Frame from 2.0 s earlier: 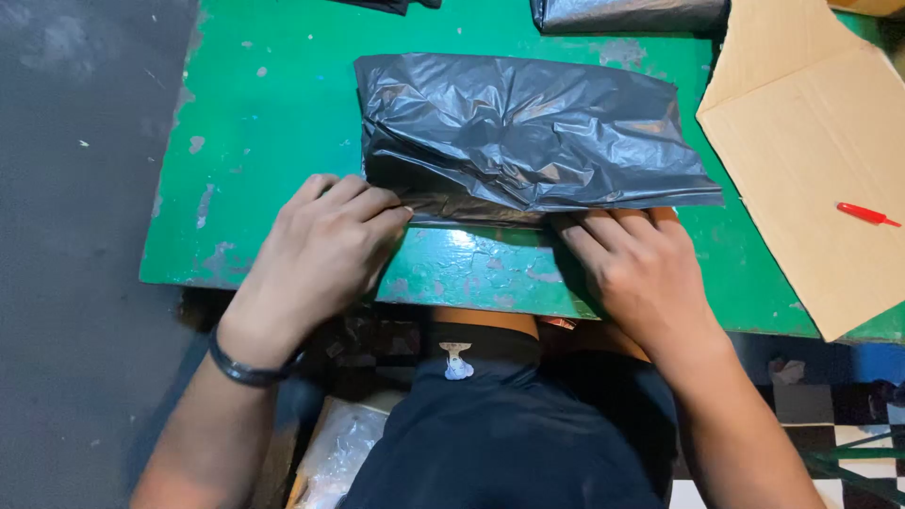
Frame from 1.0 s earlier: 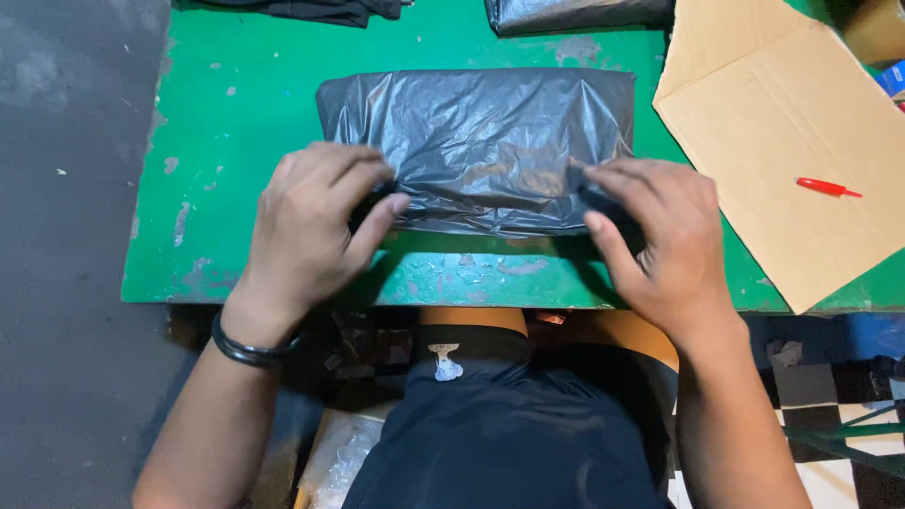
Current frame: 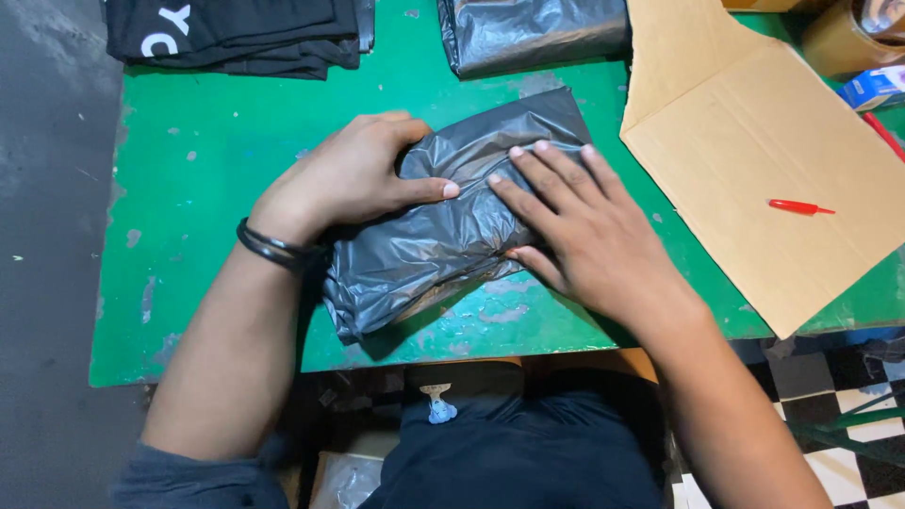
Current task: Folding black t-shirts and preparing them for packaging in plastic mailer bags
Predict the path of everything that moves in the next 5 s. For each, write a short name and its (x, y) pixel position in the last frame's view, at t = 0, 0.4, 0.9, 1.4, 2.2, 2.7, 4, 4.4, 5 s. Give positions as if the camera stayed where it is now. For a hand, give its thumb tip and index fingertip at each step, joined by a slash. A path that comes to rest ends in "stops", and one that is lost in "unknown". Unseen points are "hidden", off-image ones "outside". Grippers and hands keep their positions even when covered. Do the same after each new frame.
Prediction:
black plastic mailer package: (455, 215) (437, 204) (440, 207) (442, 217) (449, 205) (444, 205) (449, 219) stops
left hand: (456, 192)/(419, 168) (439, 285)/(426, 235) (398, 276)/(411, 252) (441, 275)/(393, 269) (448, 188)/(374, 141) (480, 264)/(477, 191) (415, 310)/(411, 282) (432, 257)/(366, 173) (394, 305)/(375, 229)
right hand: (508, 253)/(494, 182) (541, 239)/(523, 188) (548, 222)/(532, 208) (529, 258)/(536, 216) (463, 163)/(489, 110) (570, 255)/(557, 194) (587, 261)/(587, 225) (497, 212)/(518, 136) (501, 217)/(524, 144)

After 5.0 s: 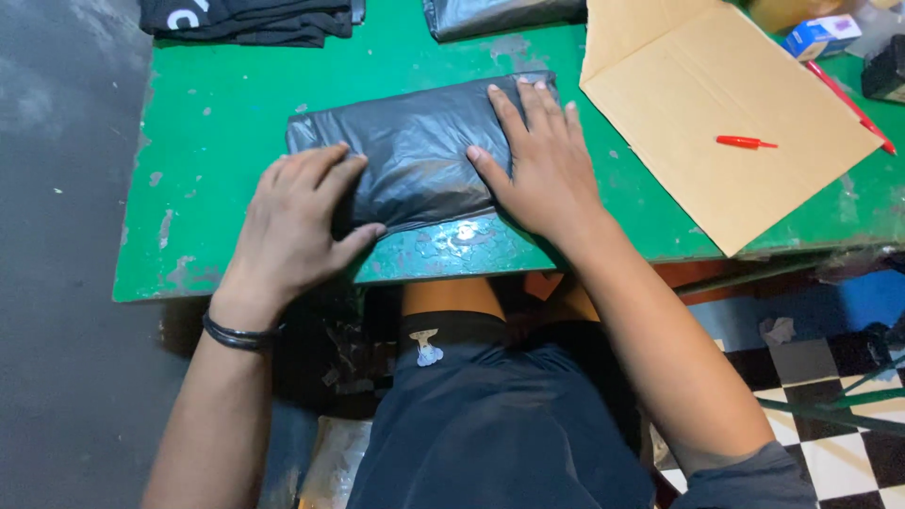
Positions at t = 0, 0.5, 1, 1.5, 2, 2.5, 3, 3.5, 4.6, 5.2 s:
black plastic mailer package: (427, 156) (428, 155) (427, 155) (429, 153) (433, 153) (428, 155) (431, 156) (432, 162) (483, 151) (483, 151)
left hand: (380, 232)/(362, 159) (375, 224)/(369, 169) (357, 186)/(361, 184) (264, 248)/(272, 239) (445, 148)/(403, 90) (414, 155)/(363, 100) (436, 118)/(405, 77) (392, 170)/(350, 113) (773, 230)/(765, 228) (762, 242)/(800, 228)
right hand: (471, 150)/(491, 89) (467, 197)/(443, 165) (465, 187)/(448, 168) (460, 223)/(445, 178) (479, 124)/(488, 74) (477, 126)/(488, 74) (438, 115)/(442, 72) (472, 122)/(480, 74) (766, 289)/(763, 263) (751, 274)/(749, 279)

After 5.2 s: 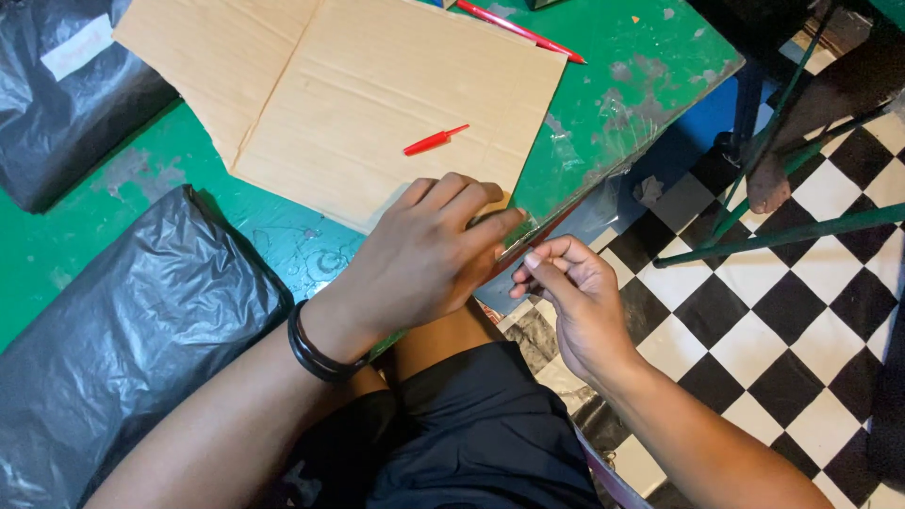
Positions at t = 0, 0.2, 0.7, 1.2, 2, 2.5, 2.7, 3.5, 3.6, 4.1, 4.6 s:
left hand: (499, 249)/(521, 218) (500, 248)/(513, 224) (509, 266)/(535, 217) (501, 285)/(539, 213) (498, 279)/(518, 201) (495, 281)/(519, 205) (495, 282)/(520, 204) (509, 255)/(504, 251) (511, 258)/(505, 250) (515, 259)/(516, 233) (511, 258)/(521, 237)
right hand: (529, 258)/(531, 262) (522, 259)/(517, 265) (522, 260)/(525, 261) (514, 258)/(527, 270) (509, 270)/(500, 260) (523, 256)/(523, 256) (524, 247)/(527, 253) (537, 256)/(550, 260) (537, 254)/(553, 252) (526, 249)/(528, 245) (524, 251)/(531, 252)

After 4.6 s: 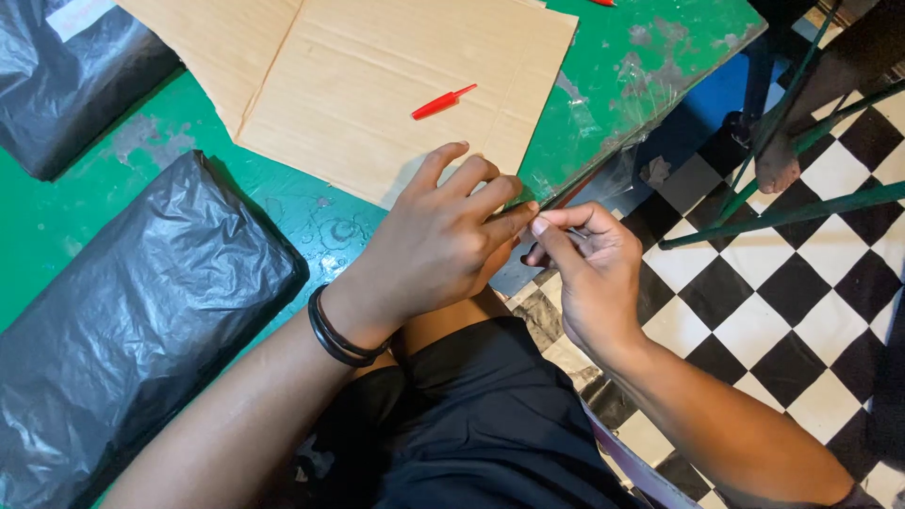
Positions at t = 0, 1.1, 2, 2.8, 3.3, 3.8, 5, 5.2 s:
black plastic mailer package: (141, 325) (46, 341) (153, 359) (127, 396) (21, 217) outside (40, 214) (54, 204)
small piece of clear tape: (537, 209) hidden hidden hidden hidden outside hidden hidden
left hand: (525, 230)/(534, 209) (119, 432)/(70, 405) (146, 486)/(154, 432) outside outside outside outside (1, 254)/(9, 254)
right hand: (536, 225)/(543, 225) (294, 389)/(266, 344) (232, 417)/(133, 407) (235, 370)/(71, 394) (89, 212)/outside outside (67, 224)/outside (97, 144)/outside

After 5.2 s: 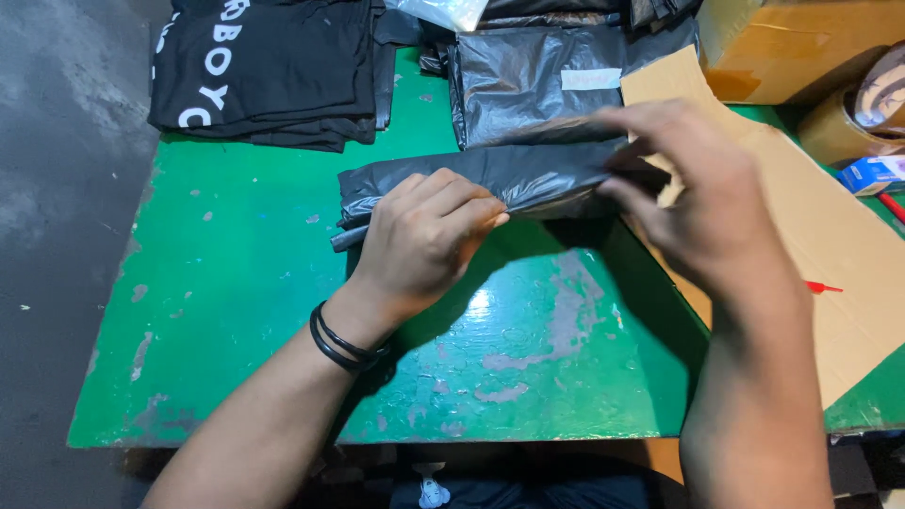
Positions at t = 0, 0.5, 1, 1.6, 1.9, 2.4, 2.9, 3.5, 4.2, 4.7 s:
black plastic mailer package: (492, 187) (472, 184) (449, 191) (457, 192) (457, 191) (452, 190) (451, 191) (465, 184) (459, 189) (453, 198)
small piece of clear tape: hidden hidden (535, 151) (527, 159) (527, 159) (519, 154) (512, 150) (532, 142) (541, 138) (412, 181)
left hand: (504, 213)/(497, 213) (468, 193)/(452, 206) (509, 214)/(507, 196) (498, 207)/(507, 210) (519, 219)/(512, 209) (511, 208)/(503, 208) (513, 206)/(500, 207) (435, 205)/(412, 207) (374, 209)/(351, 206) (396, 248)/(390, 232)
right hand: (605, 184)/(600, 116) (573, 178)/(579, 129) (552, 194)/(549, 154) (549, 205)/(532, 167) (550, 200)/(534, 168) (560, 209)/(554, 160) (529, 208)/(519, 155) (540, 192)/(539, 140) (548, 194)/(546, 134) (436, 241)/(418, 188)

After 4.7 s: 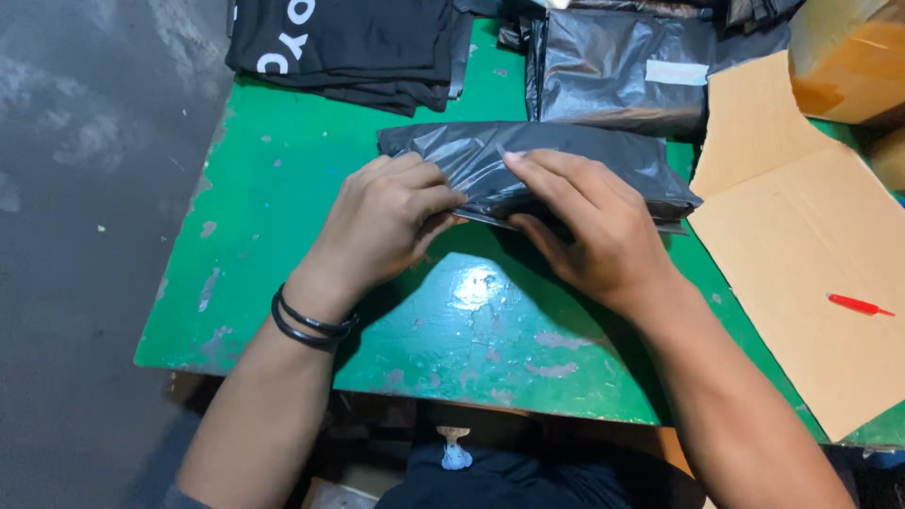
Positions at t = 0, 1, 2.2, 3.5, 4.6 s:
black plastic mailer package: (534, 175) (522, 175) (516, 187) (519, 182) (516, 190)
small piece of clear tape: (503, 153) (515, 169) hidden (626, 209) (535, 247)
left hand: (463, 218)/(460, 202) (431, 212)/(414, 217) (516, 243)/(510, 236) (520, 232)/(510, 235) (518, 226)/(518, 228)
right hand: (515, 215)/(511, 161) (527, 205)/(516, 171) (568, 236)/(550, 193) (637, 256)/(627, 217) (543, 246)/(543, 242)

